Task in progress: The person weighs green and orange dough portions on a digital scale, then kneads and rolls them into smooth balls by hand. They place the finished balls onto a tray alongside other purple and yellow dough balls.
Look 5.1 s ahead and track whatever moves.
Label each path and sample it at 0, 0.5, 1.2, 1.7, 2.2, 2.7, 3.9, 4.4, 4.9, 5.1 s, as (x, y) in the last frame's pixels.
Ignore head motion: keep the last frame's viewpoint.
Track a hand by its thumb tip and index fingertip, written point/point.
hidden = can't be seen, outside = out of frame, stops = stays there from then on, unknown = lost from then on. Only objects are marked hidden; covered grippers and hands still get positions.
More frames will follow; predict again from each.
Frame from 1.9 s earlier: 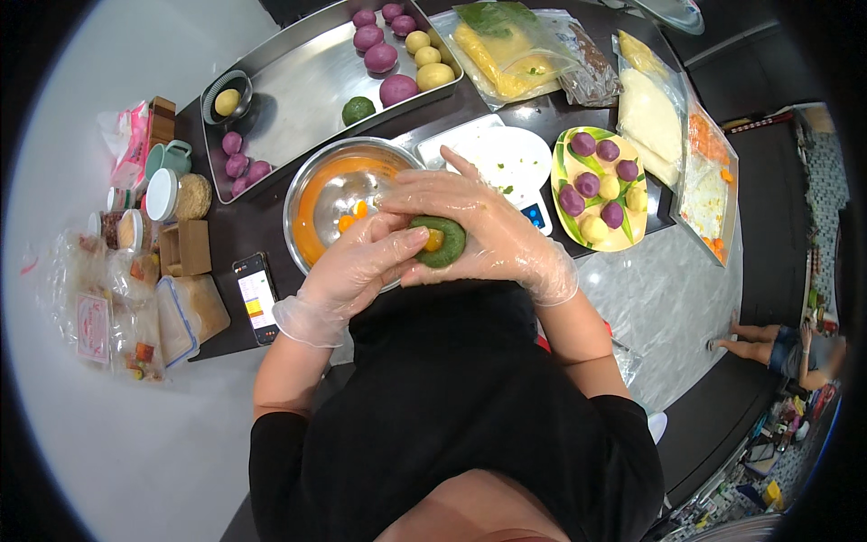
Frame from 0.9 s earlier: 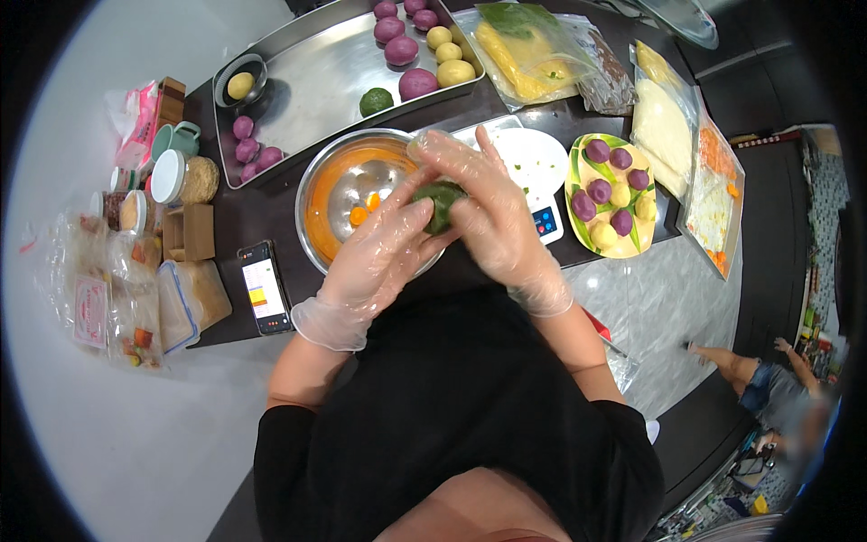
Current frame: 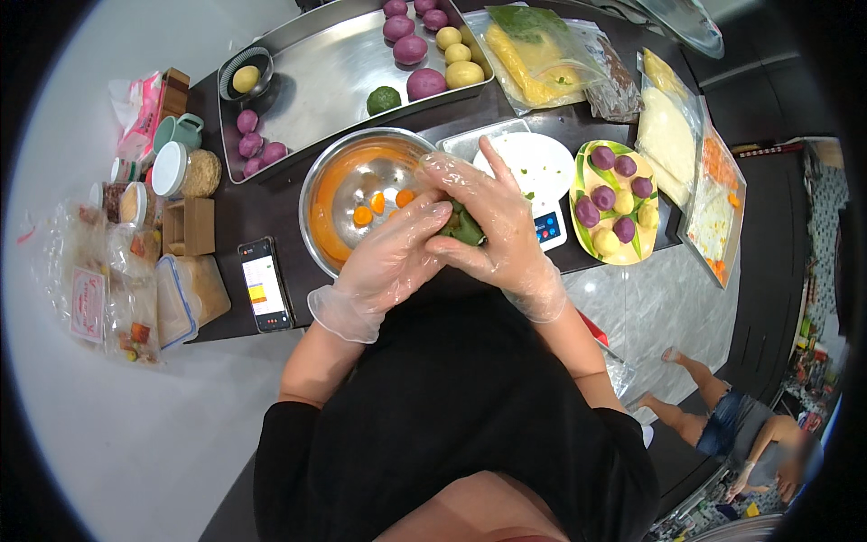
green dough ball with yolk filling: (461, 224) (438, 208) (456, 204) (447, 199) (439, 194) (431, 190) (435, 203) stops
left hand: (430, 202)/(460, 182) (388, 179)/(447, 167) (387, 173)/(441, 161) (395, 183)/(437, 165) (394, 178)/(426, 157) (400, 168)/(428, 145) (406, 180)/(438, 157) (393, 181)/(425, 162) (399, 180)/(437, 164) (394, 169)/(439, 148)
right hand: (422, 249)/(427, 174) (414, 222)/(422, 162) (415, 217)/(425, 154) (415, 206)/(412, 147) (411, 198)/(399, 159) (439, 161)/(402, 135) (445, 160)/(420, 139) (424, 184)/(408, 157) (435, 169)/(414, 146) (374, 219)/(369, 198)

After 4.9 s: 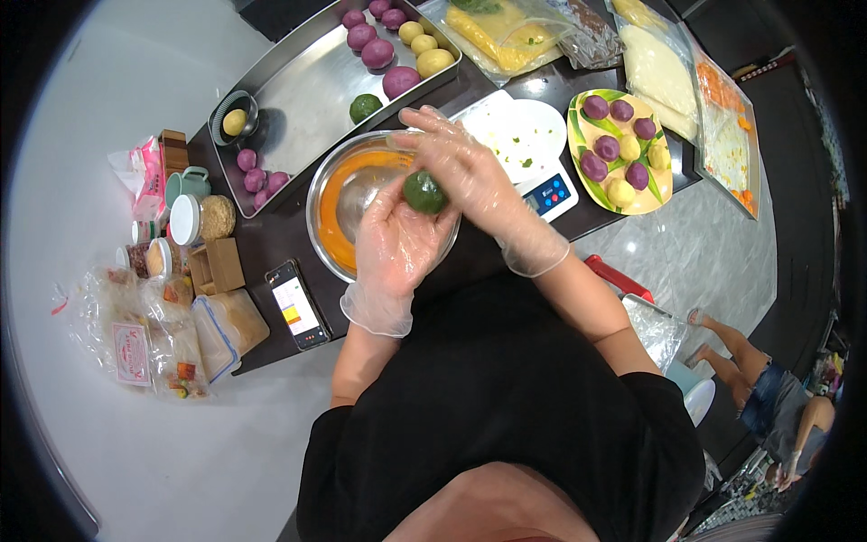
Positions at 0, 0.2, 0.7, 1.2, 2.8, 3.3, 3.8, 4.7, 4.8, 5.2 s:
left hand: (390, 177)/(422, 153) (383, 168)/(422, 137) (350, 179)/(402, 152) (379, 176)/(424, 154) (384, 172)/(432, 140) (379, 161)/(428, 138) (382, 165)/(427, 144) (380, 171)/(430, 143) (407, 174)/(452, 147) (389, 176)/(438, 148)
right hand: (417, 159)/(395, 141) (372, 219)/(363, 200) (377, 216)/(368, 192) (390, 202)/(377, 174) (367, 229)/(358, 205) (397, 221)/(386, 192) (403, 204)/(390, 177) (410, 202)/(400, 178) (394, 216)/(382, 193) (403, 202)/(391, 175)

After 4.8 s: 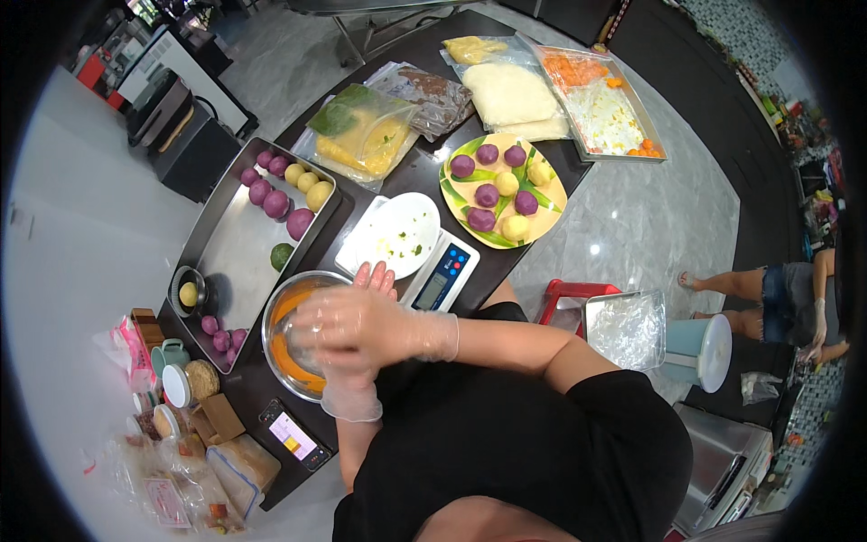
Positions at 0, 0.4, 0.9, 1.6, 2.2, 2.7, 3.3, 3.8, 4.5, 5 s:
green dough ball with yolk filling: hidden hidden (352, 304) (335, 310) (250, 254) (273, 231) stops
left hand: (325, 303)/(351, 267) (313, 310)/(340, 273) (320, 306)/(338, 277) (294, 321)/(311, 296) (247, 240)/(251, 232) (270, 226)/(262, 216) (231, 330)/(230, 314) (235, 361)/(236, 347) (242, 359)/(243, 346) (243, 364)/(244, 352)
right hand: (322, 342)/(306, 328) (326, 328)/(308, 312) (339, 298)/(318, 280) (304, 333)/(283, 322) (413, 202)/(398, 203) (466, 180)/(459, 174) (398, 147)/(392, 137) (350, 137)/(335, 116) (341, 133)/(340, 120) (335, 133)/(338, 124)

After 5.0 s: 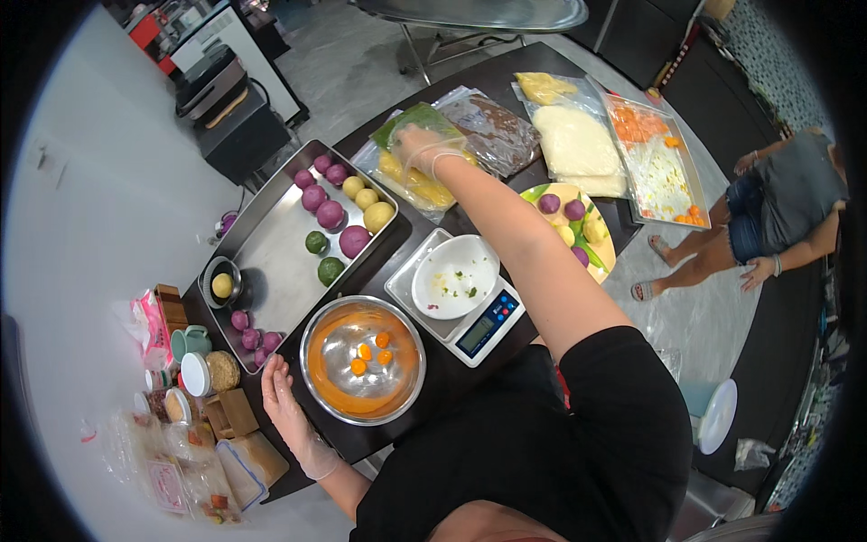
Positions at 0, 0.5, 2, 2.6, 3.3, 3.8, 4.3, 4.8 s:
lump of green dough: hidden hidden hidden (463, 188) (468, 250) (442, 287) stops
small scrap of green dough: hidden hidden hidden hidden (465, 208) (465, 208) (465, 208) (457, 238)
left hand: (273, 371)/(275, 357) (275, 364)/(276, 350) (273, 359)/(272, 342) (296, 345)/(293, 329) (335, 369)/(330, 353) (335, 368)/(330, 354) (335, 366)/(328, 351) (333, 364)/(325, 348)
right hand: (396, 150)/(399, 141) (412, 158)/(425, 132) (417, 166)/(417, 158) (456, 192)/(458, 185) (475, 264)/(465, 242) (443, 299)/(438, 276) (459, 286)/(444, 271) (467, 194)/(474, 186)

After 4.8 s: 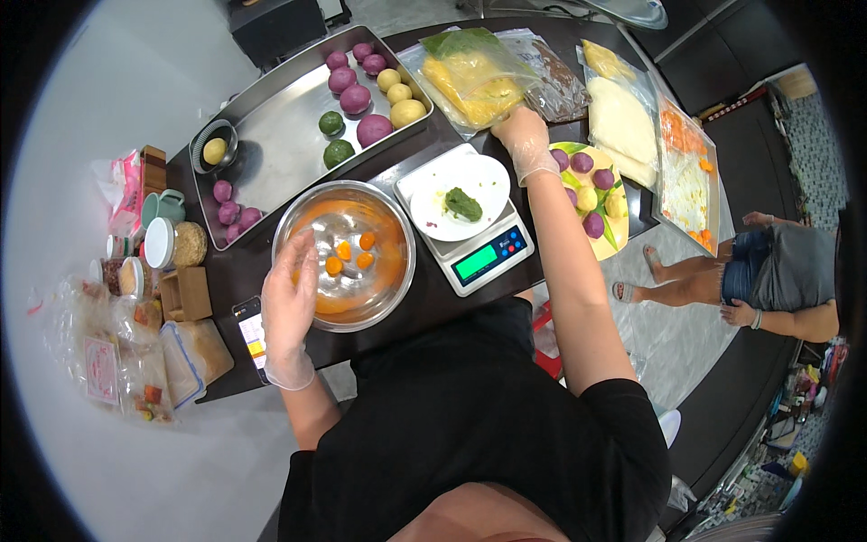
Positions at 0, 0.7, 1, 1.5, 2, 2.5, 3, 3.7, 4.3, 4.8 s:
small scrap of green dough: (488, 155) (462, 196) hidden hidden hidden hidden hidden hidden hidden hidden
small pinch of green dough: hidden hidden hidden hidden hidden hidden hidden hidden (494, 76) (471, 183)
right hand: (501, 126)/(508, 122) (471, 198)/(469, 191) (496, 167)/(491, 155) (512, 179)/(507, 170) (524, 169)/(520, 162) (470, 77)/(470, 51) (463, 61)/(465, 48) (478, 70)/(489, 66) (499, 72)/(493, 69) (469, 193)/(460, 184)

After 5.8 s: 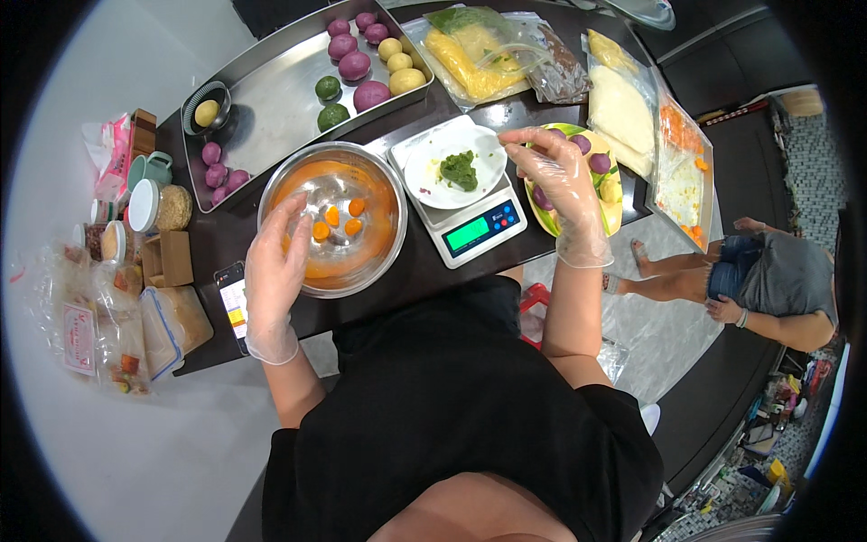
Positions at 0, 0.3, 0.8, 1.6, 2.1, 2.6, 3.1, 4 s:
left hand: (304, 220)/(299, 199) (309, 219)/(303, 197) (334, 218)/(338, 201) (405, 177)/(407, 132) (293, 208)/(285, 183) (292, 202)/(287, 178) (289, 206)/(284, 183) (282, 210)/(276, 188)
right hand: (512, 151)/(506, 142) (513, 152)/(507, 143) (511, 158)/(506, 149) (531, 165)/(521, 161) (511, 154)/(502, 152) (505, 72)/(502, 62) (482, 68)/(491, 64) (510, 79)/(509, 76)

